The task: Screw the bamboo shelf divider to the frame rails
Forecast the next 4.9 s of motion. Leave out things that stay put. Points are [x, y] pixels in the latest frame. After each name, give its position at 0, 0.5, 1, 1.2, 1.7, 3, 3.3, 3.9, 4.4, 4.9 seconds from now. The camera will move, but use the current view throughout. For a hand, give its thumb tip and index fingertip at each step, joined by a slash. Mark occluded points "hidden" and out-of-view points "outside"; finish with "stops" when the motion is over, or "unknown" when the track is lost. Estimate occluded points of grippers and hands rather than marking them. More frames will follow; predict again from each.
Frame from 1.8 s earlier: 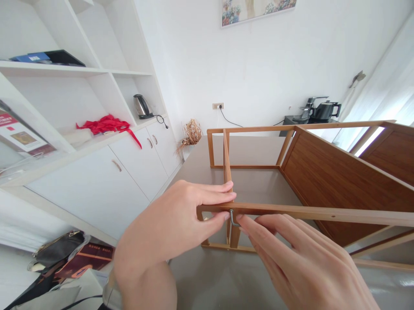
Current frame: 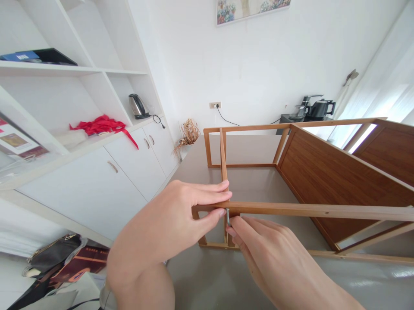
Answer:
right hand: [241, 231]/[238, 247] [242, 235]/[239, 248] [242, 232]/[245, 250] [242, 233]/[246, 252] [268, 237]/[253, 243] [262, 241]/[245, 236] [248, 235]/[246, 248] [242, 237]/[240, 254] [251, 242]/[245, 258] [257, 241]/[246, 254]

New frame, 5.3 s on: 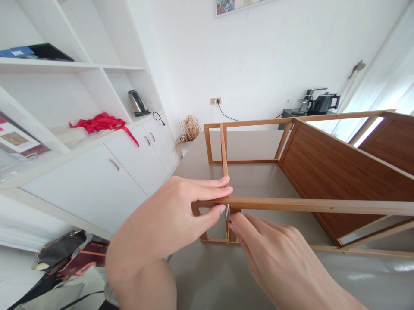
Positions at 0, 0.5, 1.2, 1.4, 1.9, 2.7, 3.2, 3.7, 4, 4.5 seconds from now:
right hand: [257, 237]/[244, 247] [265, 240]/[242, 235] [265, 233]/[242, 224] [268, 234]/[245, 223] [247, 233]/[242, 244] [243, 232]/[243, 250] [248, 236]/[242, 250] [249, 238]/[243, 254] [253, 241]/[243, 256] [261, 236]/[244, 241]

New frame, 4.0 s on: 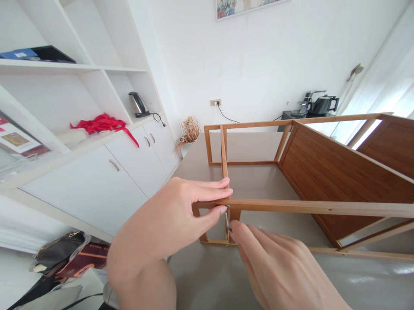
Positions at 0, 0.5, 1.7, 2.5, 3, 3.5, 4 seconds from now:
right hand: [252, 242]/[243, 257] [260, 237]/[244, 242] [261, 235]/[246, 239] [266, 233]/[253, 238] [268, 236]/[249, 231] [259, 234]/[248, 245] [247, 235]/[242, 248]

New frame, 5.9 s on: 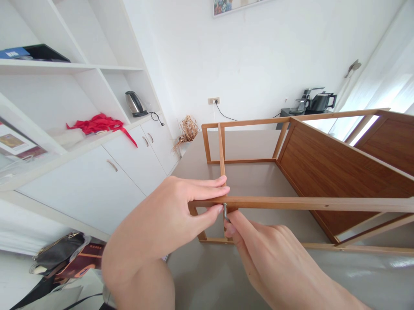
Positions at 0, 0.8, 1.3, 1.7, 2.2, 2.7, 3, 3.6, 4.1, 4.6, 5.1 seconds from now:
right hand: [244, 234]/[240, 247] [235, 241]/[228, 251] [262, 241]/[242, 245] [262, 241]/[239, 242] [265, 240]/[241, 239] [256, 236]/[239, 241] [247, 236]/[239, 249] [249, 241]/[238, 251] [262, 240]/[244, 244] [256, 233]/[242, 238] [242, 232]/[238, 248]

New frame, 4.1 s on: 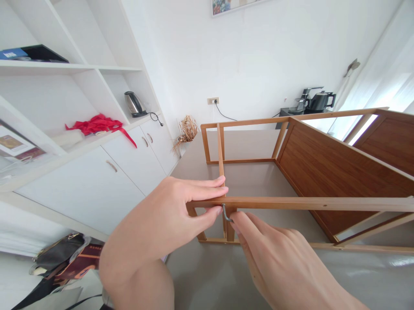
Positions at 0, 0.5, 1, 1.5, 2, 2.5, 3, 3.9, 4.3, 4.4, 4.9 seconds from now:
right hand: [260, 240]/[242, 245] [254, 234]/[241, 239] [240, 233]/[236, 248] [236, 234]/[233, 250] [221, 233]/[212, 237] [221, 240]/[214, 247] [256, 243]/[236, 243] [259, 238]/[243, 241] [248, 237]/[239, 246] [247, 238]/[237, 249] [234, 239]/[225, 245]

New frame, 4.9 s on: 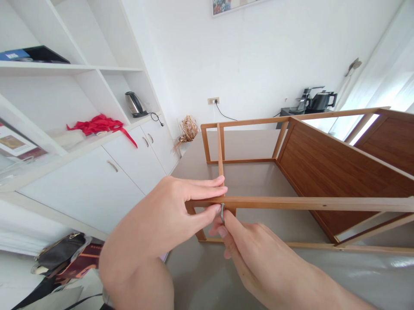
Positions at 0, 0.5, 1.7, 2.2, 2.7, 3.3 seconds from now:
silver L-shaped hex key: [222, 214] [219, 218] outside outside outside [256, 264]
left hand: [216, 206]/[228, 188] [214, 207]/[228, 190] [190, 202]/[189, 196] [191, 203]/[190, 198] [182, 207]/[183, 204] [228, 266]/[225, 260]
right hand: [233, 238]/[224, 245] [236, 239]/[233, 252] outside outside outside [269, 279]/[267, 287]

